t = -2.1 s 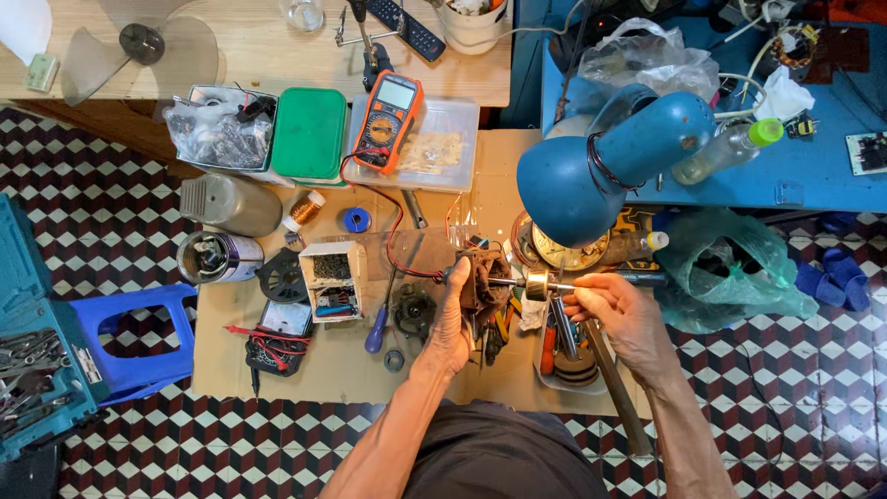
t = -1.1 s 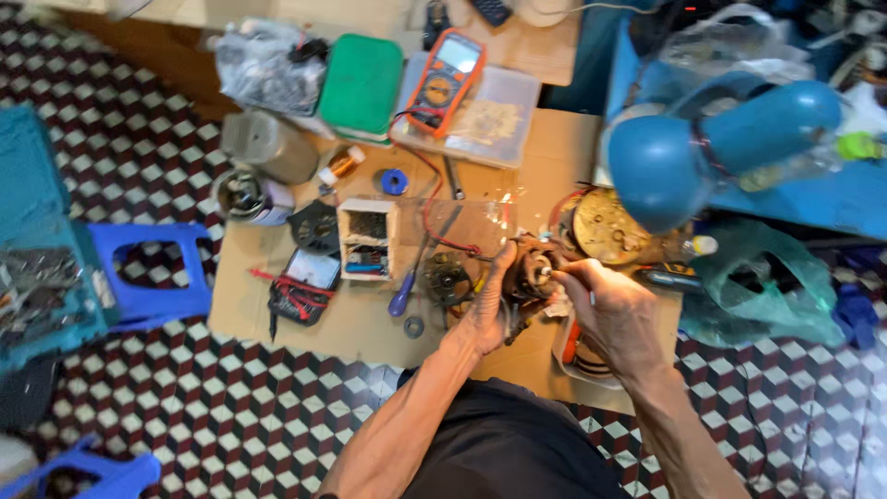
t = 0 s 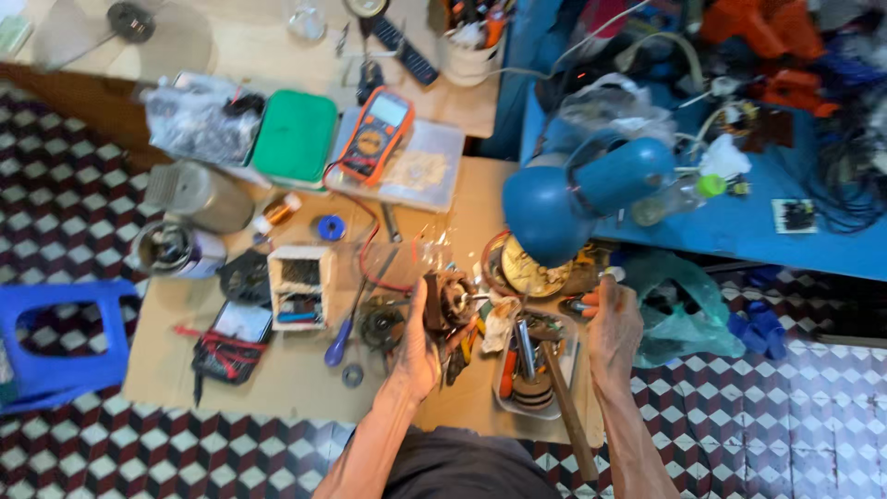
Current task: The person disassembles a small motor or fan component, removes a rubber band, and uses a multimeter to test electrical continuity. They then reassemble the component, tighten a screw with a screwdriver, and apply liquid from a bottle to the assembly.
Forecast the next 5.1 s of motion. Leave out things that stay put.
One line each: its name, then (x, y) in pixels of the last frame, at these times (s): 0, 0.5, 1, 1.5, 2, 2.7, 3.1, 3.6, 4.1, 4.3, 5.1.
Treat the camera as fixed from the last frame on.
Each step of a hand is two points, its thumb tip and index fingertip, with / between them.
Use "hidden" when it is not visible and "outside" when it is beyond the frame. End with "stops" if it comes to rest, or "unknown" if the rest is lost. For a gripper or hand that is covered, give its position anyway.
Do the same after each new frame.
fan motor stator body: (448, 302) (453, 303) (460, 293) (456, 294) (455, 292) (451, 291) (446, 289) (348, 295) (292, 316) (290, 320) (278, 327)
rotor with steel shaft: (459, 298) (465, 300) hidden hidden hidden hidden hidden (360, 291) (300, 310) (299, 314) (289, 325)
clear bottle with green cap: (674, 198) (680, 198) (527, 372) (504, 366) (499, 361) (500, 353) (616, 332) (678, 204) hidden hidden hidden
motor end cover with gearbox: (380, 320) (380, 320) (380, 320) (380, 320) (380, 320) (380, 320) (380, 320) (380, 320) (380, 320) (380, 320) (419, 326)
left hand: (419, 285)/(453, 288) (428, 288)/(455, 287) (452, 277)/(461, 277) (446, 276)/(460, 276) (446, 276)/(462, 277) (443, 275)/(458, 277) (429, 271)/(444, 270) (305, 292)/(346, 273) (243, 312)/(294, 298) (242, 311)/(293, 301) (238, 314)/(288, 307)
right hand: (608, 273)/(599, 292) (650, 182)/(692, 172) (516, 390)/(531, 349) (501, 382)/(509, 357) (498, 378)/(503, 365) (499, 374)/(503, 356) (593, 340)/(603, 338) (650, 208)/(686, 183) (466, 342)/(477, 334) (396, 333)/(430, 310) (421, 299)/(428, 313)

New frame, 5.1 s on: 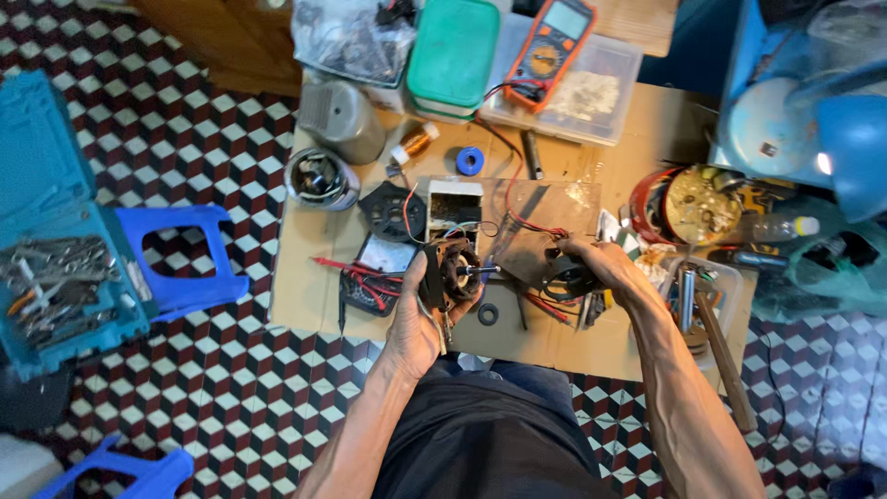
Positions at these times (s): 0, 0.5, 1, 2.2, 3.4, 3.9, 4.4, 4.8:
fan motor stator body: (450, 272) (528, 249) (549, 245) (588, 245) (587, 241) (585, 243) (595, 239) (594, 243)
rotor with steel shaft: (462, 270) (541, 250) (559, 242) (609, 246) hidden hidden hidden hidden
motor end cover with gearbox: (568, 273) (681, 275) (679, 273) (664, 258) (650, 253) (648, 254) (640, 257) (636, 264)
left hand: (417, 258)/(453, 250) (503, 223)/(524, 229) (528, 216)/(546, 221) (595, 225)/(590, 230) (589, 224)/(588, 225) (590, 228)/(588, 230) (607, 228)/(606, 237) (607, 227)/(600, 232)
right hand: (563, 244)/(561, 257) (699, 294)/(689, 250) (707, 278)/(680, 259) (682, 277)/(669, 254) (646, 266)/(657, 249) (636, 270)/(648, 254) (631, 275)/(643, 241) (630, 268)/(625, 249)

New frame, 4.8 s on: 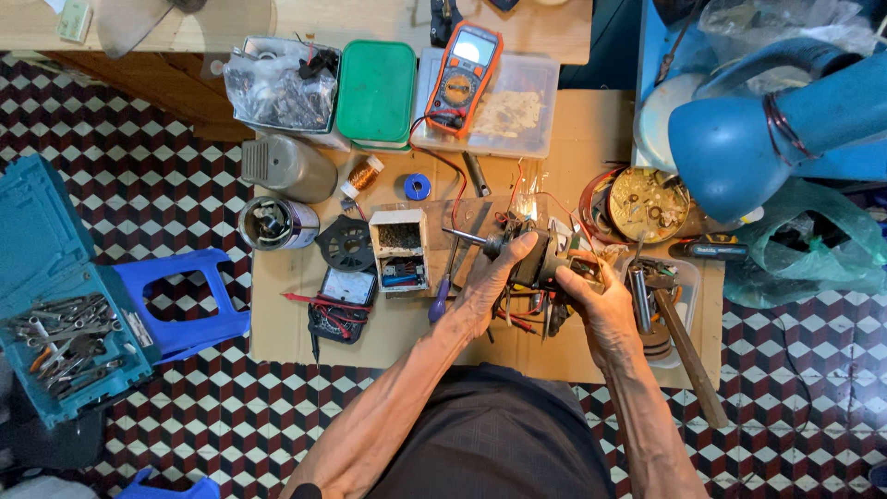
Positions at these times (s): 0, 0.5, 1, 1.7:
fan motor stator body: (525, 255) (524, 256) (516, 255) (505, 254)
motor end cover with gearbox: (571, 270) (573, 271) (564, 272) (556, 287)
left hand: (528, 240)/(536, 243) (526, 240)/(534, 244) (514, 239)/(532, 245) (490, 282)/(494, 233)
right hand: (566, 275)/(571, 255) (563, 277)/(569, 261) (547, 276)/(568, 255) (515, 320)/(580, 261)

